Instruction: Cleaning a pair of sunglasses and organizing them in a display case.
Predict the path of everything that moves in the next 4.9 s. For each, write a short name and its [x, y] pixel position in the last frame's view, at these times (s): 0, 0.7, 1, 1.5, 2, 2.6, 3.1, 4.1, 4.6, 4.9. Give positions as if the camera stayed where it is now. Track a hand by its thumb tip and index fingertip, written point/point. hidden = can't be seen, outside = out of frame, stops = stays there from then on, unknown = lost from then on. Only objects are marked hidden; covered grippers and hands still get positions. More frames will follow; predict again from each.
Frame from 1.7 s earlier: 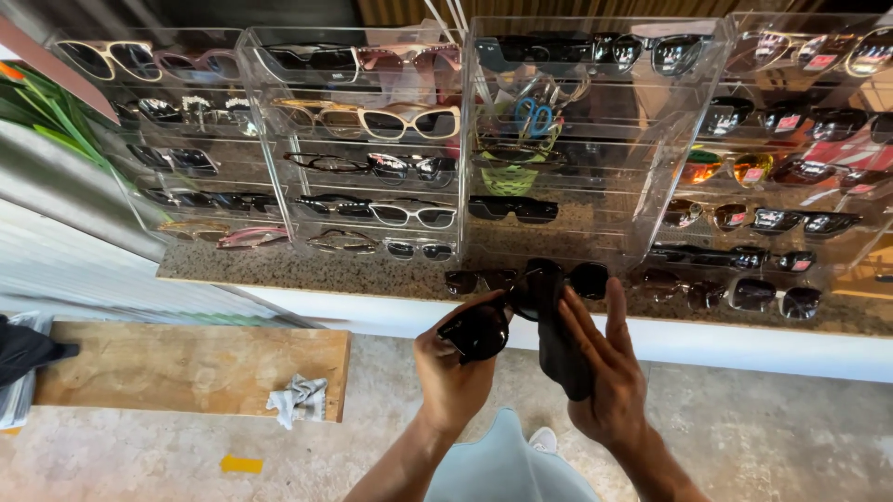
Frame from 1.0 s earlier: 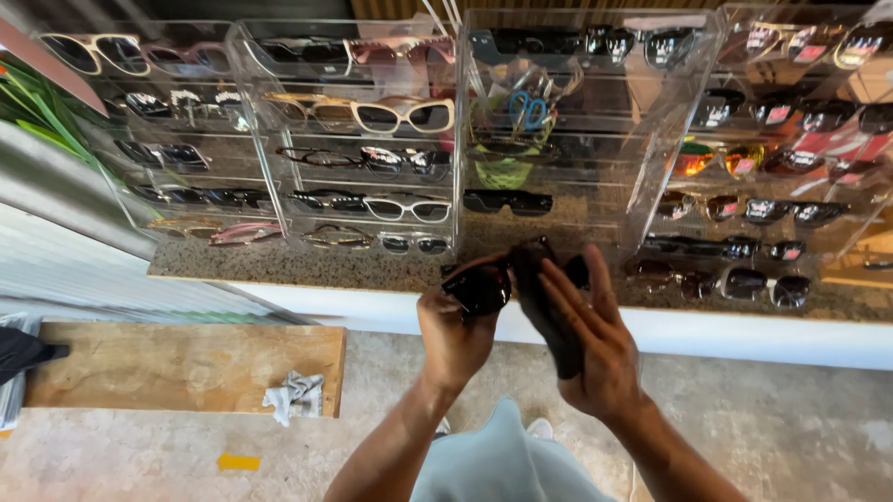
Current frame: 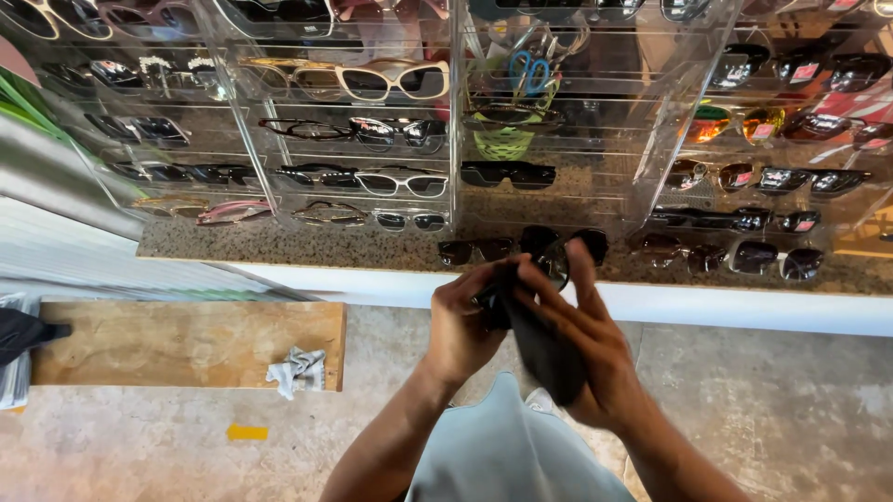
black sunglasses: [511, 289] [494, 307] [505, 313] [521, 327] [538, 291] [524, 296] [527, 332] [380, 288] [401, 292] [384, 304]
black cleaning cloth: [544, 342] [581, 351] [556, 364] [559, 358] [579, 329] [634, 317] [574, 327] [544, 400] [548, 312] [522, 317]
left hand: [516, 298]/[518, 260] [489, 313]/[496, 299] [501, 323]/[508, 301] [501, 339]/[517, 315] [496, 350]/[503, 313] [479, 352]/[489, 327] [495, 350]/[502, 311] [376, 296]/[369, 267] [408, 286]/[395, 268] [389, 302]/[375, 280]
right hand: [550, 331]/[534, 278] [588, 319]/[574, 296] [567, 326]/[554, 303] [579, 316]/[563, 298] [607, 291]/[593, 270] [616, 283]/[601, 294] [542, 326]/[537, 337] [555, 395]/[544, 389] [566, 318]/[552, 285] [545, 319]/[522, 308]

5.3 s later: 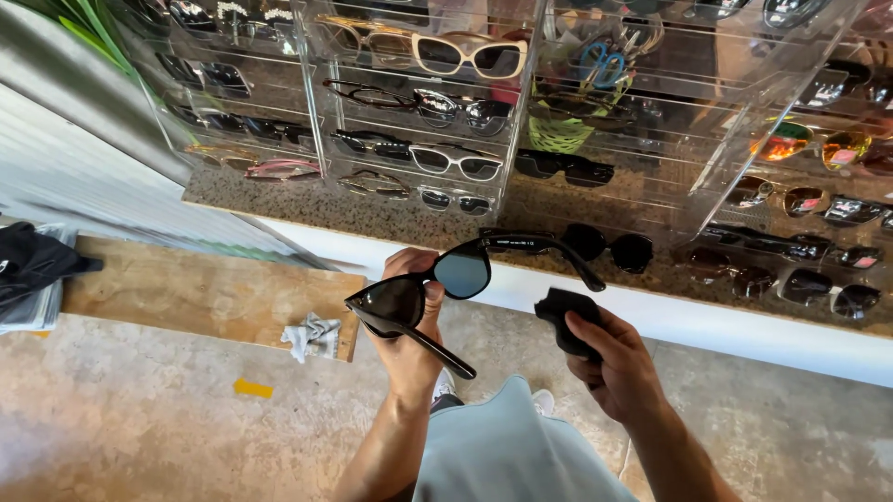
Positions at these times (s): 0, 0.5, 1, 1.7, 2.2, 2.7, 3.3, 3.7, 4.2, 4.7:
black sunglasses: [438, 287] [449, 291] [482, 305] [519, 341] [513, 340] [506, 327] [516, 344] [513, 342] [506, 328] [506, 327]
black cleaning cloth: [569, 319] [545, 367] [591, 307] [564, 313] [552, 332] [588, 324] [547, 324] [560, 312] [550, 325] [553, 326]
left hand: [445, 284]/[435, 264] [455, 284]/[439, 267] [492, 297]/[475, 277] [530, 327]/[512, 305] [530, 330]/[510, 307] [517, 318]/[497, 297] [535, 335]/[515, 312] [531, 333]/[510, 307] [518, 319]/[503, 299] [520, 317]/[507, 297]
right hand: [579, 320]/[563, 314] [551, 352]/[537, 347] [589, 315]/[581, 308] [551, 343]/[550, 351] [548, 356]/[552, 374] [618, 314]/[593, 320] [555, 353]/[559, 374] [559, 340]/[557, 350] [556, 345]/[561, 355] [578, 351]/[571, 373]

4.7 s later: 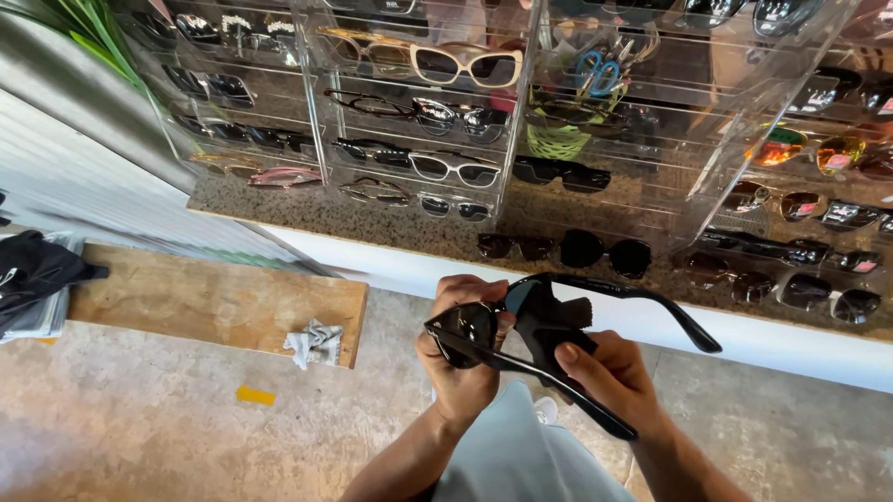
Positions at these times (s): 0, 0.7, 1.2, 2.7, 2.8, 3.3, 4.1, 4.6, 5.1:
black sunglasses: [505, 326] [505, 330] [504, 323] [600, 319] [624, 315] [637, 317] [571, 314] stops
black cleaning cloth: [553, 326] [540, 309] [544, 313] [589, 334] [611, 350] [613, 329] [553, 316] [554, 341] [551, 322]
left hand: [520, 317]/[507, 297] [520, 321]/[506, 303] [519, 318]/[506, 300] [591, 312]/[596, 285] [613, 313]/[619, 287] [624, 314]/[632, 289] [561, 319]/[563, 292] stops
right hand: [578, 352]/[571, 373] [545, 346]/[563, 366] [552, 353]/[562, 375] [604, 362]/[597, 395] [624, 376]/[622, 414] [626, 367]/[619, 404] [574, 353]/[574, 377] [578, 372]/[573, 393] [574, 354]/[571, 387]

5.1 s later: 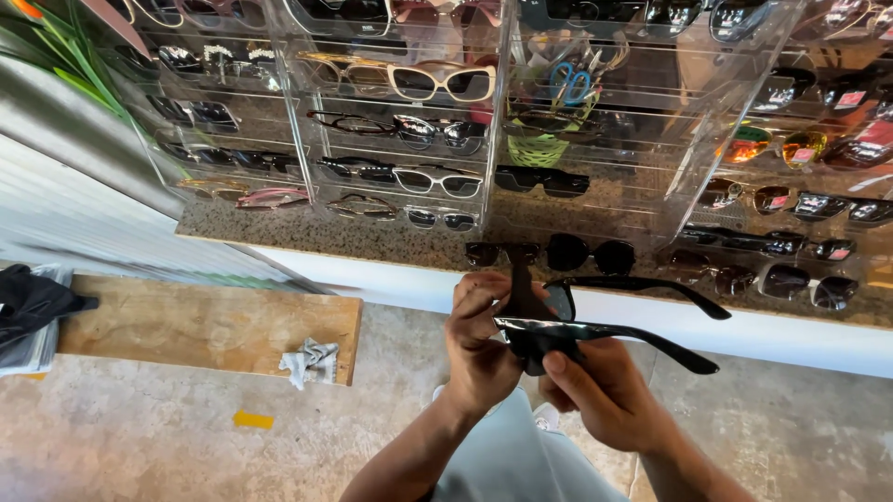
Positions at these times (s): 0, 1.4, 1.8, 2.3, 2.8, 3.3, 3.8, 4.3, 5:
black sunglasses: [547, 321] [533, 306] [526, 297] [510, 305] [508, 302] [501, 319] [510, 328] [492, 321] [493, 292]
black cleaning cloth: [534, 328] [527, 328] [526, 330] [606, 332] [559, 317] [587, 304] [544, 321] [525, 312] [569, 314]
left hand: [538, 326]/[543, 302] [521, 304]/[515, 275] [520, 319]/[515, 289] [524, 312]/[513, 299] [515, 311]/[508, 321] [502, 328]/[509, 303] [511, 334]/[524, 294] [489, 321]/[496, 279] [488, 294]/[494, 279]
right hand: [557, 358]/[557, 390] [521, 345]/[530, 335] [517, 346]/[528, 330] [606, 333]/[604, 335] [558, 333]/[567, 332] [633, 326]/[608, 316] [583, 315]/[539, 310] [566, 290]/[520, 312] [598, 333]/[580, 316]

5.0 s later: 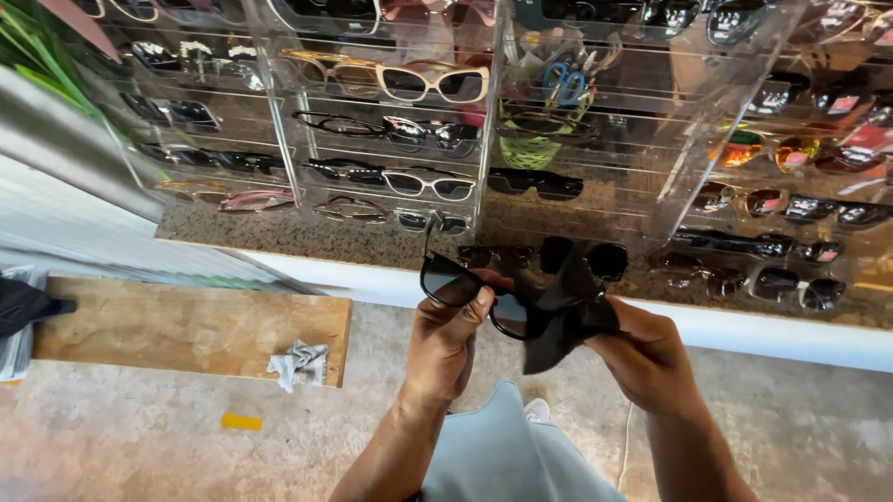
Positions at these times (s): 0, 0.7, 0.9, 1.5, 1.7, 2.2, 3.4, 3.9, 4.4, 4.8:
black sunglasses: [488, 293] [511, 316] [508, 309] [490, 292] [468, 277] [522, 299] [513, 301] [515, 297] [517, 289] [466, 297]
black cleaning cloth: [564, 315] [617, 332] [583, 334] [671, 281] [691, 341] [547, 334] [591, 301] [593, 292] [541, 335] [641, 353]
left hand: [483, 295]/[490, 280] [502, 314]/[512, 305] [499, 309]/[507, 300] [495, 303]/[497, 291] [467, 284]/[457, 268] [500, 290]/[506, 280] [489, 294]/[490, 282] [495, 294]/[493, 283] [498, 299]/[495, 276] [471, 293]/[461, 278]
right hand: [592, 334]/[575, 317] [653, 330]/[653, 291] [602, 344]/[597, 327] [716, 298]/[715, 263] [744, 356]/[701, 325] [569, 355]/[580, 342] [633, 289]/[613, 282] [629, 282]/[616, 293] [571, 330]/[559, 325] [650, 328]/[639, 347]

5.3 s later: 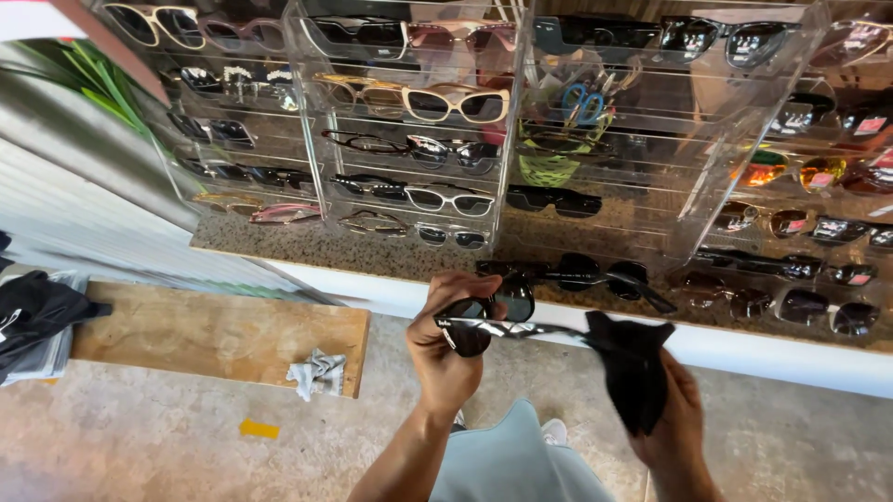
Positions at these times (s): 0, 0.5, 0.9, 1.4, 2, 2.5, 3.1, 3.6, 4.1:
black sunglasses: [495, 314] [526, 317] [510, 303] [519, 311] [579, 223] [642, 71] [644, 74] [667, 119] [733, 191]
black cleaning cloth: [632, 365] [575, 360] [606, 383] [601, 366] [607, 373] [595, 445] [600, 440] [658, 384] [794, 255]
left hand: [500, 313]/[493, 294] [531, 324]/[526, 304] [520, 310]/[514, 300] [532, 315]/[529, 286] [567, 224]/[567, 198] [615, 68]/[628, 55] [618, 70]/[626, 58] [650, 108]/[666, 89] [700, 177]/[720, 162]
right hand: [632, 371]/[619, 358] [582, 340]/[577, 292] [613, 368]/[620, 315] [600, 327]/[594, 280] [616, 340]/[616, 291] [603, 407]/[592, 381] [607, 402]/[597, 381] [661, 362]/[672, 331] [731, 240]/[815, 167]

